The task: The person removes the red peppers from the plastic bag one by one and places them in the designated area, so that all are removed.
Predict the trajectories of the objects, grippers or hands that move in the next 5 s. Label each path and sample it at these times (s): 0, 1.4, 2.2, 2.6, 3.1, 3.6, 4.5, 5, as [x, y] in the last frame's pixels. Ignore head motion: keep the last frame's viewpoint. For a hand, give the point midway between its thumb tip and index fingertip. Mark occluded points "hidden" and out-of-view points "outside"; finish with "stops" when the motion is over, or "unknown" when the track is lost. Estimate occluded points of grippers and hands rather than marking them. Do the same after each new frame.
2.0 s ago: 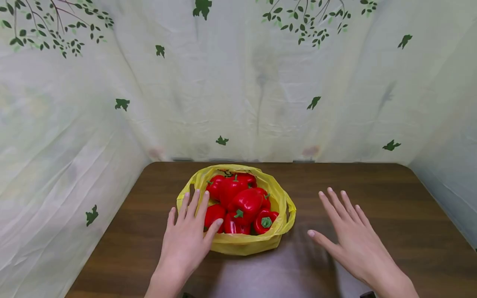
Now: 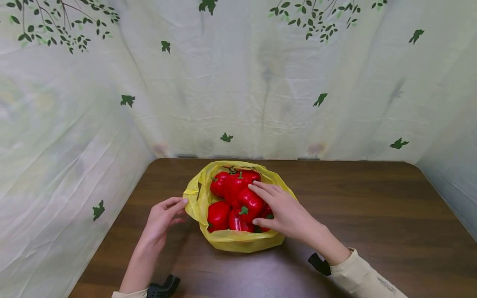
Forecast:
red bell pepper: [250, 203] [296, 177] [311, 183] [317, 179] stops
right hand: [244, 204] [290, 181] [305, 183] [311, 180] [313, 178] [315, 173] [288, 181] [265, 195]

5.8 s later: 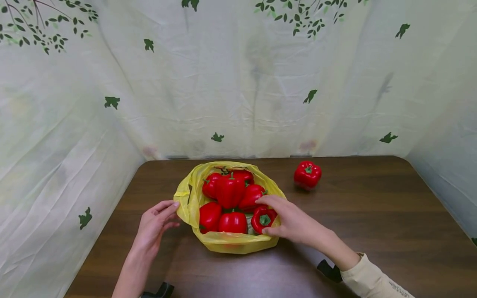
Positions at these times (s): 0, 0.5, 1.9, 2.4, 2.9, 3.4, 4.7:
red bell pepper: [263, 219] [265, 221] [286, 199] [307, 194] [332, 191] [346, 188] [336, 181]
right hand: [252, 217] [255, 222] [277, 201] [298, 196] [322, 191] [334, 186] [327, 178]

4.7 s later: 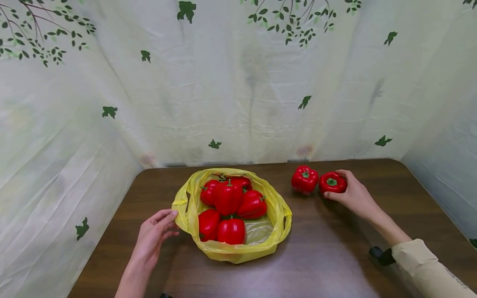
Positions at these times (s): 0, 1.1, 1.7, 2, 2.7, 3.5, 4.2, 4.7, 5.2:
red bell pepper: [228, 198] [228, 198] [228, 198] [228, 198] [227, 197] [239, 195] [277, 188] [310, 178] [343, 171]
right hand: [324, 182] [277, 182] [242, 188] [230, 188] [217, 189] [233, 191] [271, 189] [304, 179] [337, 171]

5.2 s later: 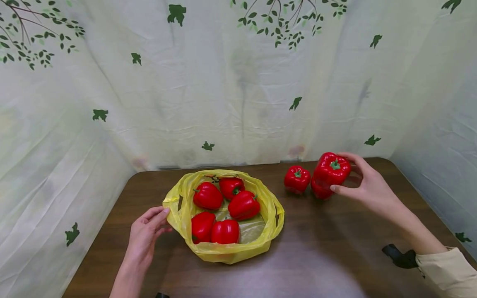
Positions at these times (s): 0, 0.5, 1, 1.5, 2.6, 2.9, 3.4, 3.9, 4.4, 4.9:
red bell pepper: [332, 171] [357, 172] [359, 178] [356, 182] [350, 184] stops
right hand: [326, 170] [354, 170] [355, 175] [348, 178] [345, 174] [324, 180] [289, 191] [259, 199] [243, 199] [241, 202]

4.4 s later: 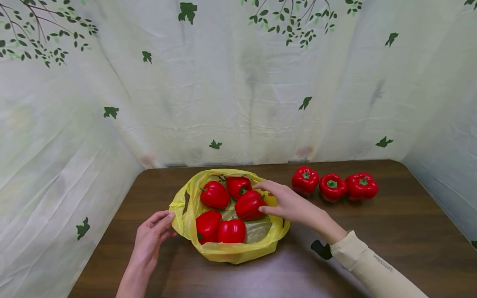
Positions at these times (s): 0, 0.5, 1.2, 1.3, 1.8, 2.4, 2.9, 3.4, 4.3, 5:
red bell pepper: [250, 205] [251, 205] [253, 206] [254, 205] [263, 204] [280, 202] [301, 201] [330, 195] [385, 189] [405, 187]
right hand: [250, 199] [248, 202] [248, 205] [249, 206] [259, 205] [277, 202] [295, 202] [325, 195] [376, 187] [397, 183]

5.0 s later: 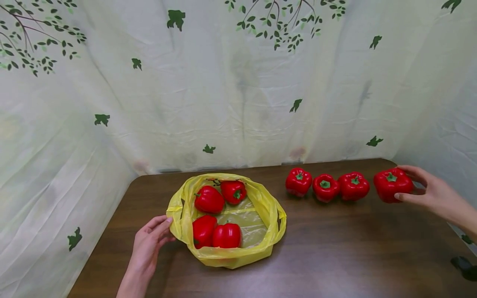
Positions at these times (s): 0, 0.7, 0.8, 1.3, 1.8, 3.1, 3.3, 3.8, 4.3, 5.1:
red bell pepper: [393, 185] [386, 187] [385, 187] stops
right hand: [386, 181] [380, 182] [379, 182] [377, 185] [380, 177] [288, 206] [275, 212] [250, 219] [228, 226] [217, 238]

